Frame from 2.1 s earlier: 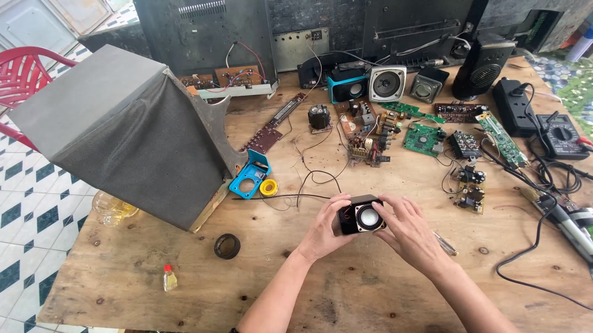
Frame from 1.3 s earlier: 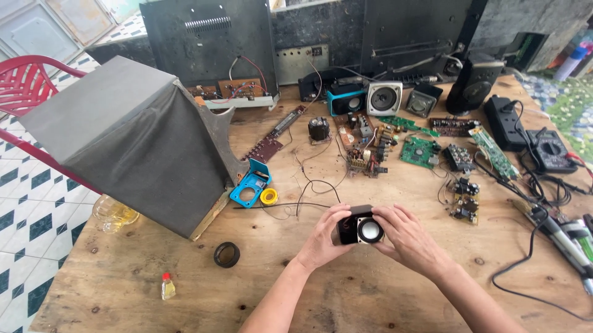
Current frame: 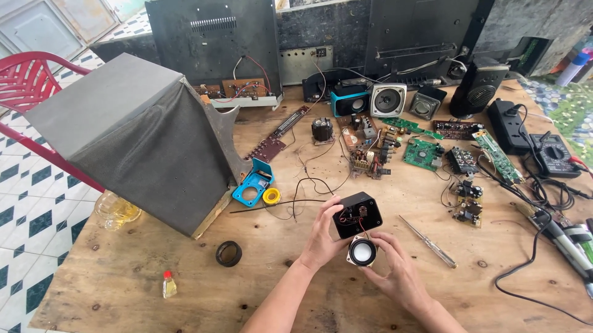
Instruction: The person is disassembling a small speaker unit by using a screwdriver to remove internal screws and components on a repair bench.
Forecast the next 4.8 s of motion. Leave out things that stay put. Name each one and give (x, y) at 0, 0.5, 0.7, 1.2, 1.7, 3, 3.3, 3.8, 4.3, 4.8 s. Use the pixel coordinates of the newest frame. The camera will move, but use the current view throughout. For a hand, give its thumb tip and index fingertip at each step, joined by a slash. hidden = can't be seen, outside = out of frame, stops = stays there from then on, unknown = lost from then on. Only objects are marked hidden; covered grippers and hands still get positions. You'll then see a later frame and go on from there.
round speaker driver with white cone: (362, 253) (360, 260) (359, 261) (368, 254) (372, 249) (373, 259) stops
clear-handled screwdriver: (429, 242) (429, 242) (429, 242) (429, 242) (429, 242) (432, 241) (443, 241) (416, 238) (407, 226) (397, 228)
right hand: (360, 267)/(369, 238) (358, 274)/(366, 247) (358, 274)/(366, 247) (366, 266)/(373, 246) (374, 259)/(379, 245) (441, 262)/(447, 248) (450, 256)/(453, 248) (418, 253)/(419, 243) (401, 240)/(401, 232) (387, 240)/(382, 228)

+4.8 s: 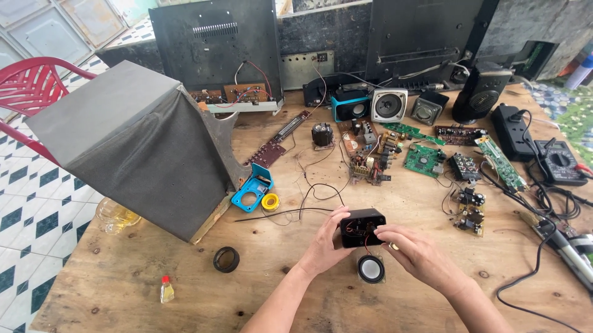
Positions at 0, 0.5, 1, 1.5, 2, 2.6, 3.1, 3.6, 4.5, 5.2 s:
clear-handled screwdriver: (386, 241) (379, 231) (372, 235) (374, 234) (375, 232) (376, 233) (372, 234) (382, 234) (378, 228) (380, 235)
right hand: (385, 249)/(380, 236) (377, 234)/(381, 223) (374, 243)/(377, 233) (379, 247)/(372, 238) (379, 242)/(381, 230) (377, 244)/(382, 235) (377, 247)/(372, 237) (384, 242)/(376, 235) (384, 240)/(380, 230) (377, 243)/(382, 231)

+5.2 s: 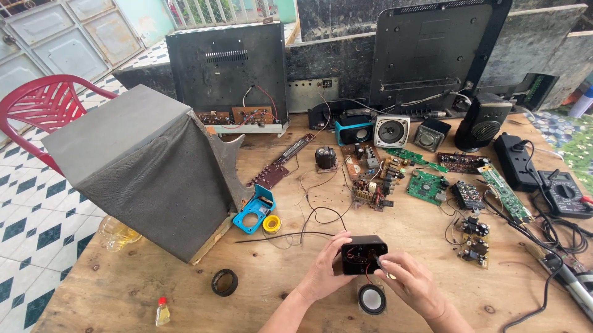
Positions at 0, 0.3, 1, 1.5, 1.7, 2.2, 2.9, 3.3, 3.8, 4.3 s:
left hand: (356, 271)/(352, 240) (356, 270)/(351, 240) (356, 270)/(351, 239) (355, 270)/(352, 239) (360, 280)/(352, 242) (358, 273)/(352, 233) (356, 270)/(356, 242) (350, 258)/(356, 241) (345, 255)/(353, 241) (344, 254)/(352, 241)
right hand: (379, 273)/(384, 261) (385, 276)/(376, 262) (386, 277)/(376, 264) (383, 270)/(394, 265) (382, 272)/(386, 268) (386, 269)/(385, 264) (385, 272)/(388, 268) (386, 271)/(389, 259) (399, 269)/(396, 254) (399, 270)/(396, 256)

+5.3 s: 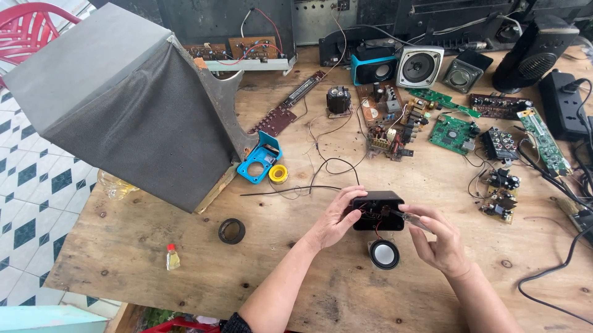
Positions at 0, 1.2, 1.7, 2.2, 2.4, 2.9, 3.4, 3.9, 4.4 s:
small black speaker housing: (378, 211) (378, 213) (378, 214) (378, 214) (378, 215) (378, 215) (379, 215) (379, 219) (380, 226)
clear-handled screwdriver: (410, 219) (401, 226) (401, 227) (408, 230) (413, 227) (412, 230) (417, 233) (426, 234) (428, 236)
left hand: (359, 213)/(367, 195) (360, 212)/(368, 198) (359, 213)/(368, 199) (359, 213)/(368, 201) (359, 214)/(368, 200) (360, 214)/(369, 200) (360, 213)/(369, 200) (362, 217)/(370, 203) (365, 227)/(367, 206)
right hand: (406, 224)/(418, 217) (406, 234)/(409, 228) (407, 237)/(408, 232) (403, 231)/(418, 226) (406, 227)/(424, 224) (398, 231)/(429, 216) (397, 228)/(404, 218) (407, 227)/(410, 229) (411, 224)/(411, 235)

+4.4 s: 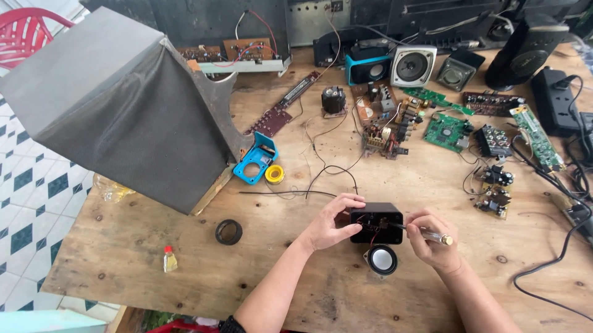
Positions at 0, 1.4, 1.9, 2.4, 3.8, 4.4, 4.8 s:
clear-handled screwdriver: (424, 233) (414, 221) (401, 222) (404, 229) (400, 229) stops
right hand: (407, 221)/(408, 232) (415, 222)/(437, 203) (405, 229)/(411, 215) (403, 230)/(408, 222) (413, 234)/(411, 227) (410, 232)/(409, 222) (409, 237)/(408, 224)

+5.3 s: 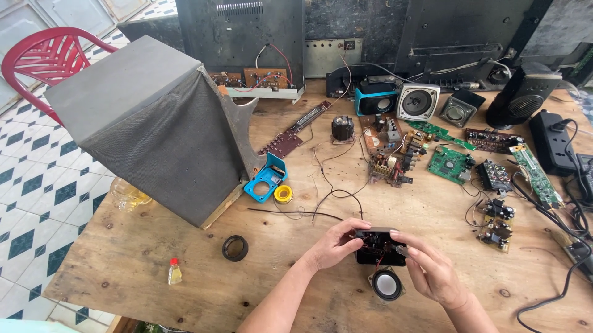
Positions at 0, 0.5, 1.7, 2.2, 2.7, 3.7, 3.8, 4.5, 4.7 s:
clear-handled screwdriver: (400, 250) (399, 249) (403, 250) (407, 249) (413, 252) (402, 249) (400, 253) (414, 248) (411, 251)
right hand: (412, 259)/(409, 248) (409, 259)/(407, 250) (407, 256)/(408, 248) (409, 255)/(416, 245) (399, 253)/(405, 234) (398, 252)/(398, 242) (391, 256)/(398, 247) (402, 251)/(400, 241) (398, 252)/(401, 246)

